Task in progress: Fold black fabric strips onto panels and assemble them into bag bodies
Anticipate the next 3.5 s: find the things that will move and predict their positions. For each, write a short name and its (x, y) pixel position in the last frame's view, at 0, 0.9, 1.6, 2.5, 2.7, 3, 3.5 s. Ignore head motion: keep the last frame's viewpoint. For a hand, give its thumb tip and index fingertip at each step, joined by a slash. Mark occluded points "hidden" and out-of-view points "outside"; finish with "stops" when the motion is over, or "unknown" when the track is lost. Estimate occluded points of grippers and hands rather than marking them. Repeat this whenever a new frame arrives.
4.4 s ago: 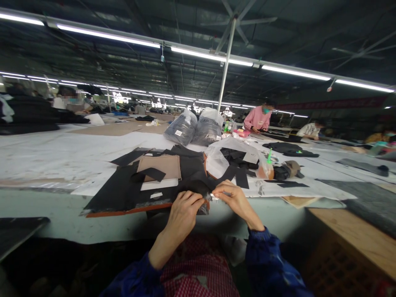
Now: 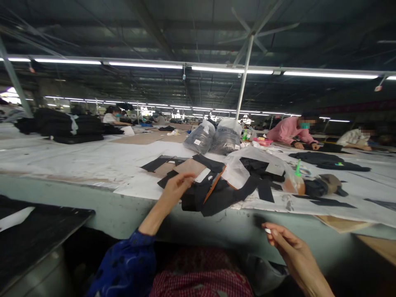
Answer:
black bag panel with tan pocket: (199, 185) (186, 188) (186, 189) (184, 189) (185, 187) (187, 188) (186, 185)
small white piece: (268, 231) (265, 235) (243, 199) (236, 200) (245, 196) (226, 200) (210, 211)
left hand: (192, 174)/(196, 174) (164, 214)/(170, 209) (234, 211)/(240, 208) (232, 218)/(240, 209) (194, 218)/(201, 204) (128, 222)/(127, 205) (137, 185)/(149, 178)
right hand: (270, 228)/(264, 225) (269, 233)/(262, 230) (246, 198)/(243, 198) (243, 199)/(239, 200) (247, 196)/(247, 196) (228, 200)/(227, 199) (212, 208)/(208, 209)

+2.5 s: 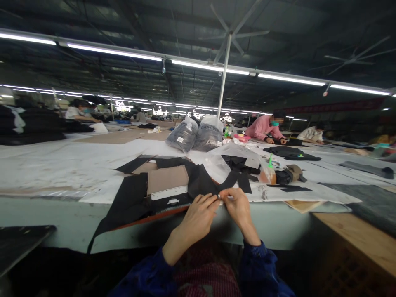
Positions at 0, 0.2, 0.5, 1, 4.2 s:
small white piece: (219, 196) (227, 192) (210, 197) (194, 210) hidden
left hand: (216, 214)/(223, 204) (177, 220)/(184, 205) (99, 235)/(98, 215) (108, 191)/(125, 182) outside
right hand: (226, 194)/(223, 195) (229, 191)/(229, 191) (211, 197)/(211, 196) (196, 207)/(192, 209) unknown

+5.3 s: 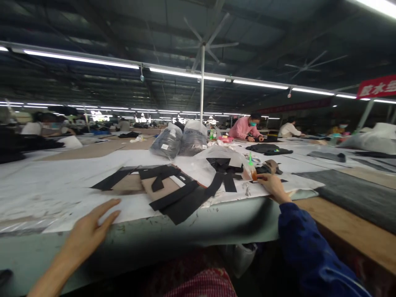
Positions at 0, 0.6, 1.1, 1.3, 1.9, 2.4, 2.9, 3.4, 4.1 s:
black bag panel with tan pocket: (170, 190) (168, 188) (169, 205) (165, 221) (171, 229) (156, 241) (184, 240) (179, 251) (180, 250)
black fabric strip: (214, 185) (214, 185) (214, 185) (214, 185) (214, 185) (214, 185) (199, 196) (196, 186) (202, 193)
left hand: (123, 210)/(129, 200) (166, 210)/(166, 199) (149, 199)/(146, 210) (136, 194)/(139, 190) (133, 184)/(132, 185) (114, 194)/(119, 189) (192, 200)/(183, 209) (191, 205)/(189, 205) (192, 202)/(189, 211)
right hand: (258, 179)/(256, 176) (182, 223)/(176, 206) (192, 236)/(175, 236) (212, 249)/(196, 259) (222, 253)/(205, 260) (214, 248)/(197, 255) (212, 211)/(204, 201) (207, 182)/(205, 176) (206, 202)/(202, 198)

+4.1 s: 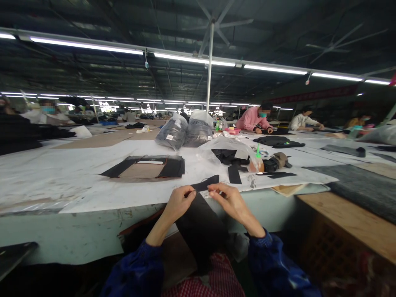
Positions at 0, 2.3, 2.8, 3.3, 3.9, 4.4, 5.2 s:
black bag panel with tan pocket: (145, 168) (145, 168) (143, 168) (134, 145) (154, 210) (168, 220) (174, 244)
black fabric strip: (207, 183) (207, 183) (191, 189) (220, 170) (219, 176) stops
left hand: (196, 192)/(193, 200) (31, 209)/(31, 210) (163, 177)/(163, 169) (127, 154)/(131, 153) (183, 231)/(193, 217) (186, 231)/(189, 214) (187, 203)/(183, 208)
right hand: (210, 192)/(207, 188) (168, 181)/(166, 178) (199, 185)/(194, 180) (223, 161)/(224, 155) (194, 185)/(194, 176) (198, 192)/(196, 183) (208, 194)/(213, 202)

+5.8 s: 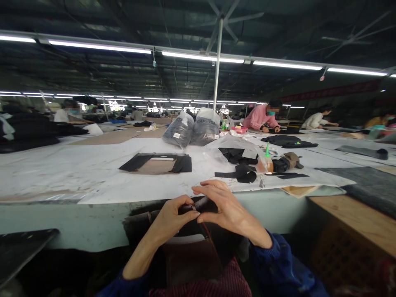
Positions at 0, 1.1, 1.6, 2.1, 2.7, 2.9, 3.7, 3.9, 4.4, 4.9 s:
black bag panel with tan pocket: (186, 243) (187, 247) (190, 248) (191, 247) (187, 252) (187, 253) (190, 240) (198, 236) (193, 238) (196, 238)
left hand: (199, 211)/(193, 211) (192, 214)/(195, 215) (195, 216)/(196, 220) (195, 214)/(197, 219) (203, 225)/(197, 226) (207, 227)/(201, 231) (153, 192)/(166, 200) (170, 213)/(173, 213) (182, 213)/(183, 217) (189, 219)/(190, 217)
right hand: (195, 224)/(191, 190) (198, 217)/(191, 199) (196, 216)/(198, 211) (199, 212)/(203, 215) (196, 220)/(207, 223) (198, 226)/(207, 225) (208, 213)/(211, 216) (212, 197)/(213, 202) (192, 206)/(189, 199) (187, 218)/(183, 207)

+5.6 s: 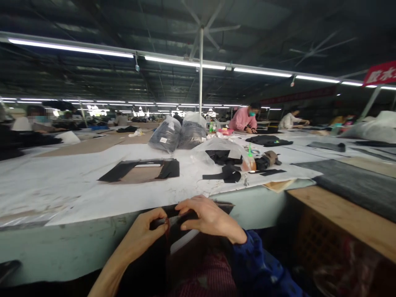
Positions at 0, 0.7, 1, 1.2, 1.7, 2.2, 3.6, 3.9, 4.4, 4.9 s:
black bag panel with tan pocket: (183, 243) (152, 228) (154, 228) (171, 235) (166, 253) (156, 238) (157, 239) (158, 237) (158, 237) (164, 247)
black fabric strip: (213, 177) (212, 176) (212, 176) (217, 177) (187, 207) (139, 261) (138, 260) (139, 259) (141, 261) (141, 267)
left hand: (171, 221)/(167, 228) (122, 201)/(118, 197) (120, 207)/(114, 201) (136, 222)/(129, 216) (134, 229)/(137, 233) (108, 238)/(127, 234) (108, 236)/(126, 237) (112, 235)/(128, 238) (133, 234)/(133, 244) (130, 244)/(131, 243)
right hand: (182, 226)/(176, 211) (209, 170)/(206, 173) (209, 175)/(208, 175) (208, 176)/(208, 175) (183, 196)/(184, 188) (145, 251)/(134, 247) (143, 250)/(133, 245) (143, 250)/(133, 245) (146, 243)/(135, 239) (173, 208)/(172, 186)

